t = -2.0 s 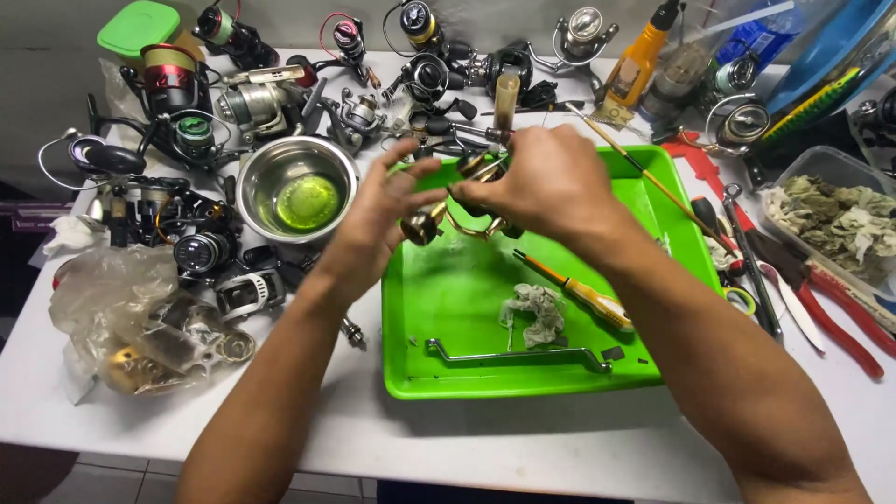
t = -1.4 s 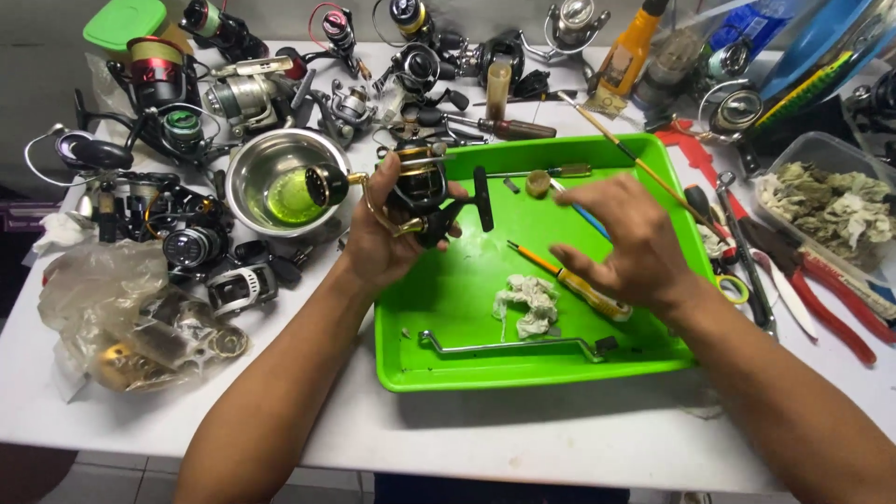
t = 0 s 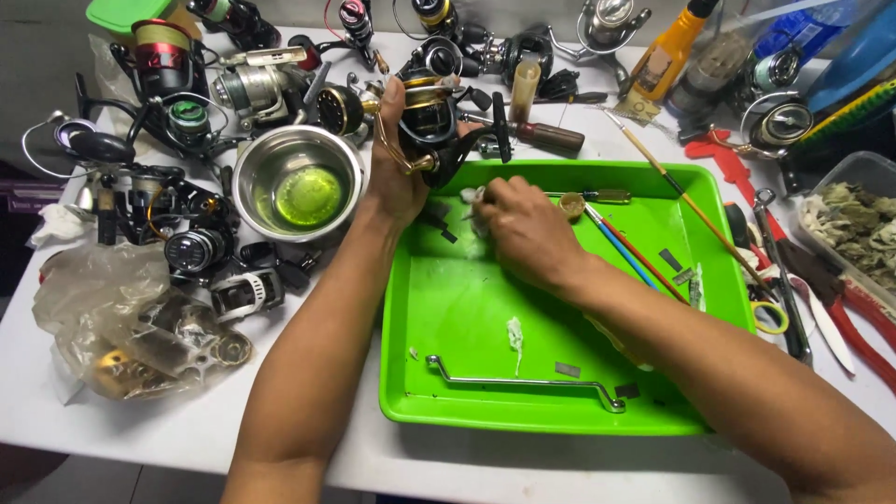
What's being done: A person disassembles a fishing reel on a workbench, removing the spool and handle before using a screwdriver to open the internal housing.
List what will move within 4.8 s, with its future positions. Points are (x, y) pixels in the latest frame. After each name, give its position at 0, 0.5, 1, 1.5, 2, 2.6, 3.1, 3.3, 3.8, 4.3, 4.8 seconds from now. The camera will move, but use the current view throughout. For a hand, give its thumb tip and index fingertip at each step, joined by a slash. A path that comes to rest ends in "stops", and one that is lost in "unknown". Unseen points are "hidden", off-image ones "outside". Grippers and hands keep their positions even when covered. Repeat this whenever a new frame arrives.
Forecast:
black and gold spinning reel: (431, 123) (434, 126) (430, 123) (434, 126) (436, 128) (439, 128) (497, 157) (544, 193) (604, 205) (591, 207) (602, 206)
gold reel handle with round black knob: (375, 119) (391, 116) (386, 108) (394, 115) (398, 117) (394, 124) (442, 172) (492, 226) (534, 225) (570, 306) (596, 306)
crumpled white rag: (476, 203) (483, 250) (423, 247) (427, 302) (456, 304) (434, 316) (452, 297) stops
left hand: (394, 83)/(448, 98) (405, 86)/(441, 102) (397, 80)/(436, 103) (413, 84)/(446, 103) (413, 84)/(444, 97) (406, 82)/(460, 105) (484, 112)/(516, 112) (524, 147)/(545, 136) (514, 240)/(512, 196) (568, 404)/(577, 347) (438, 225)/(442, 161)
right hand: (472, 215)/(490, 222) (485, 253)/(490, 249) (449, 237)/(442, 238) (435, 304)/(430, 298) (462, 299)/(458, 292) (441, 308)/(436, 305) (605, 223)/(566, 175) (664, 195)/(618, 255) (709, 198)/(683, 266) (691, 207)/(675, 270) (731, 206)/(709, 273)

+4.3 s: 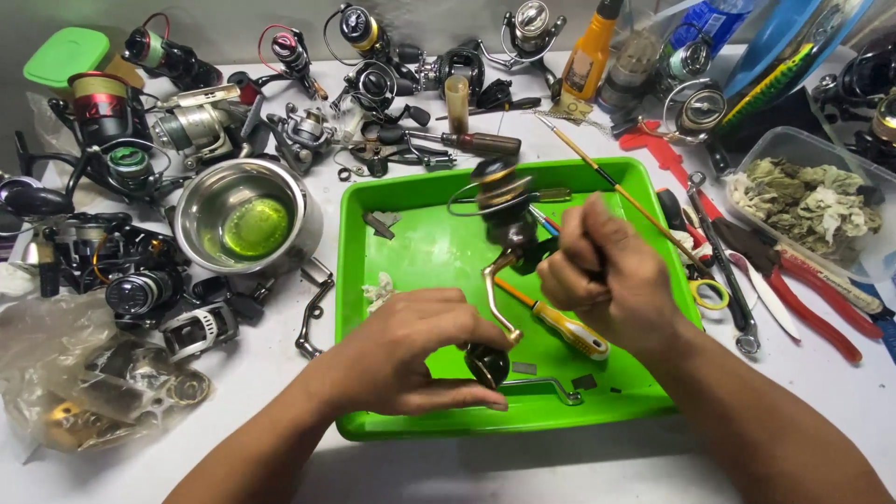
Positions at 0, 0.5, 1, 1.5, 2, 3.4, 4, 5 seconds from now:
black and gold spinning reel: (508, 213) (518, 211) (515, 210) (501, 232) (454, 256) (460, 256) (458, 266) (481, 271)
gold reel handle with round black knob: (496, 311) (524, 307) (444, 274) (516, 363) (532, 335) (510, 364) (517, 375) (602, 325)
left hand: (500, 407)/(505, 349) (370, 246)/(363, 184) (375, 287)/(396, 240) (435, 270)/(450, 243) (431, 255)/(437, 242) (432, 257)/(448, 222) (437, 274)/(470, 227) (461, 308)/(462, 229)
right hand: (596, 204)/(593, 264) (630, 198)/(622, 264) (632, 200)/(626, 266) (633, 204)/(633, 278) (559, 205)/(523, 227) (567, 217)/(542, 231) (569, 229)/(547, 245) (529, 238)/(509, 231)

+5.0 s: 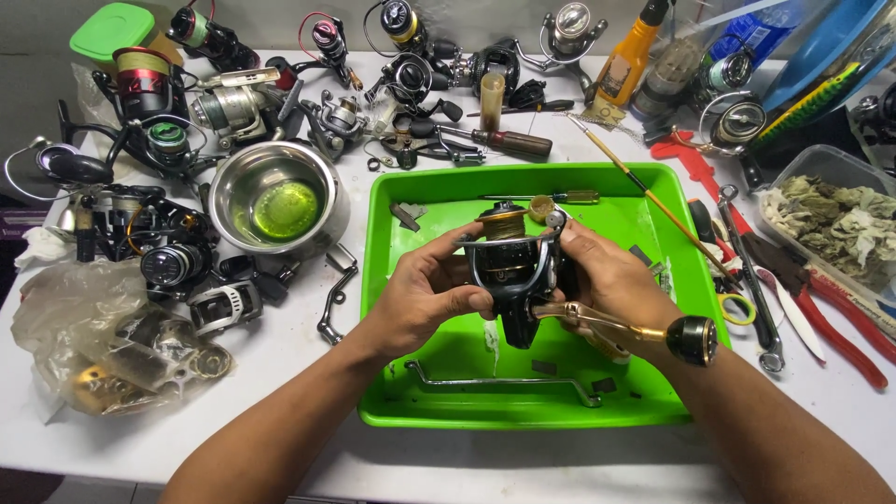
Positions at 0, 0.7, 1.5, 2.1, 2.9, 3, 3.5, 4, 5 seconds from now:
black and gold spinning reel: (510, 266) (500, 227) (483, 230) (502, 259) (517, 321) (517, 324) (502, 267) (497, 239) (549, 207)
gold reel handle with round black knob: (630, 329) (486, 294) (454, 345) (427, 372) (417, 390) (415, 390) (402, 370) (444, 358) (490, 285)
left hand: (490, 301)/(494, 223) (467, 251)/(474, 208) (483, 280)/(471, 193) (488, 303)/(502, 231) (504, 348)/(540, 292) (500, 354)/(541, 290) (475, 298)/(519, 258) (490, 277)/(497, 216) (502, 309)/(527, 281)
right hand: (560, 237)/(538, 229) (579, 226)/(561, 230) (533, 295)/(527, 263) (576, 312)/(539, 257) (517, 312)/(517, 312) (517, 308)/(514, 315) (626, 245)/(597, 224) (538, 302)/(510, 337) (595, 268)/(600, 329)

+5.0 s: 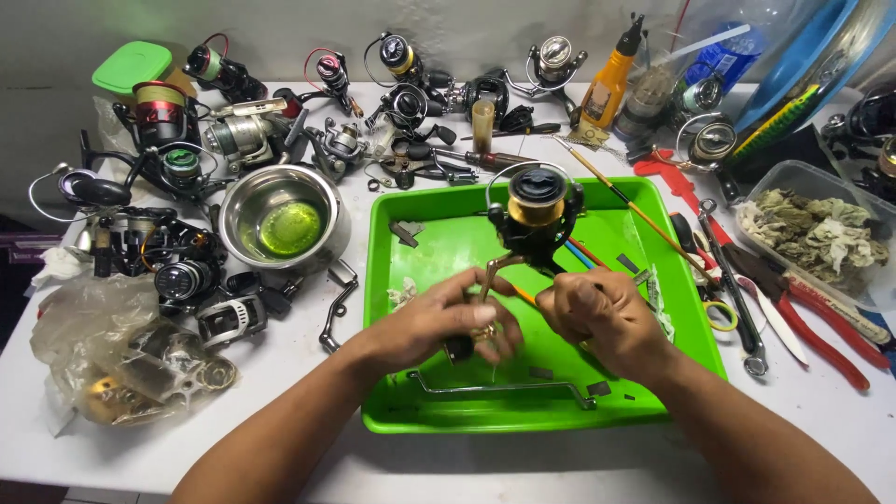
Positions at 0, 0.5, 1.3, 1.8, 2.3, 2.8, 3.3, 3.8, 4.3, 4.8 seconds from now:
black and gold spinning reel: (535, 220) (536, 214) (565, 210) (545, 215) (532, 221) stops
gold reel handle with round black knob: (483, 294) (486, 291) (487, 260) (474, 247) (487, 281) (499, 310) (495, 314) (492, 311) (491, 310) (487, 302)
left hand: (493, 314)/(518, 291) (499, 329)/(512, 294) (462, 280)/(466, 276) (427, 259)/(433, 235) (426, 317)/(459, 289) (468, 368)/(494, 351) (475, 398)/(497, 375) (472, 389)/(495, 369) (477, 380)/(496, 362) (484, 367)/(490, 352)
right hand: (577, 275)/(585, 332) (595, 287)/(596, 329) (652, 236)/(649, 301) (623, 228)/(629, 295) (602, 228)/(609, 295) (601, 235)/(610, 300) (614, 232)/(619, 299) (610, 238)/(617, 304) (615, 236)/(616, 301) (605, 240)/(613, 305)

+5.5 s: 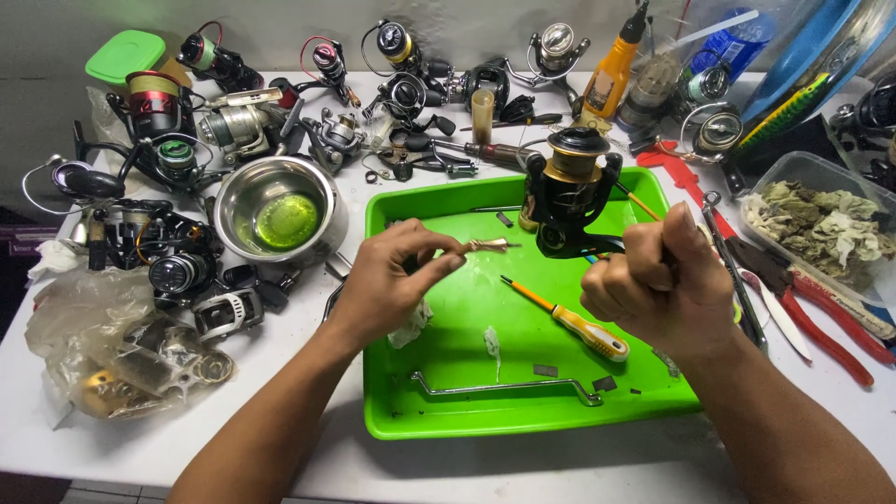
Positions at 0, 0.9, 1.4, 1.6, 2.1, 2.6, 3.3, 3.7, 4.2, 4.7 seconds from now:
black and gold spinning reel: (570, 192) (565, 209) (541, 243) (548, 243) (549, 258) (497, 302) (468, 281) (469, 276) (473, 277) (479, 288)
gold reel handle with round black knob: (462, 248) (454, 250) (439, 283) stops
green plastic tray: (536, 302) (536, 302) (527, 299) (526, 300) (527, 318) (527, 325) stops
left hand: (456, 257)/(462, 247) (451, 265)/(448, 261) (447, 246)/(419, 200) (455, 265)/(420, 195) (468, 291)/(436, 197) (485, 321)/(454, 192) (484, 322)/(482, 257) (467, 286)/(482, 242) (486, 303)/(483, 238) (492, 314)/(502, 268)
right hand: (687, 209)/(667, 291) (663, 261)/(672, 315) (641, 295)/(652, 340) (651, 300)/(667, 346) (646, 332)/(662, 357) (571, 375)/(610, 390) (540, 320)/(494, 315) (543, 274)/(519, 270) (544, 268)/(523, 266) (549, 247)/(546, 267)

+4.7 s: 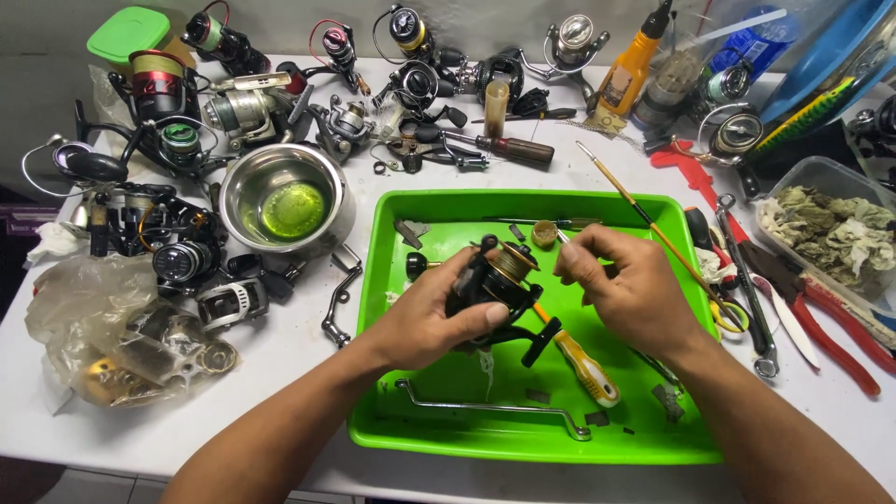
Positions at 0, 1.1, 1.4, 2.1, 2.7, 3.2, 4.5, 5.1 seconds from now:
black and gold spinning reel: (493, 287) (414, 223) (384, 204) (343, 196) (342, 203) (424, 274) (491, 297) (506, 303)
gold reel handle with round black knob: (428, 266) (428, 266) (428, 266) (447, 293) (518, 281) (506, 143) (444, 185) (444, 185)
yellow-handled screwdriver: (577, 358) (577, 358) (581, 351) (604, 349) (626, 347) (626, 347) hidden hidden
left hand: (506, 314)/(516, 266) (413, 249)/(418, 194) (375, 228)/(383, 174) (295, 172)/(340, 161) (285, 167)/(352, 174) (413, 209)/(448, 244) (504, 330)/(507, 265) (510, 317)/(521, 277)
right hand: (564, 246)/(560, 266) (545, 280)/(554, 286) (566, 340)/(593, 336) (486, 309)/(491, 299) (556, 290)/(533, 281) (518, 155)/(522, 140) (546, 295)/(542, 288) (558, 293)/(541, 301)

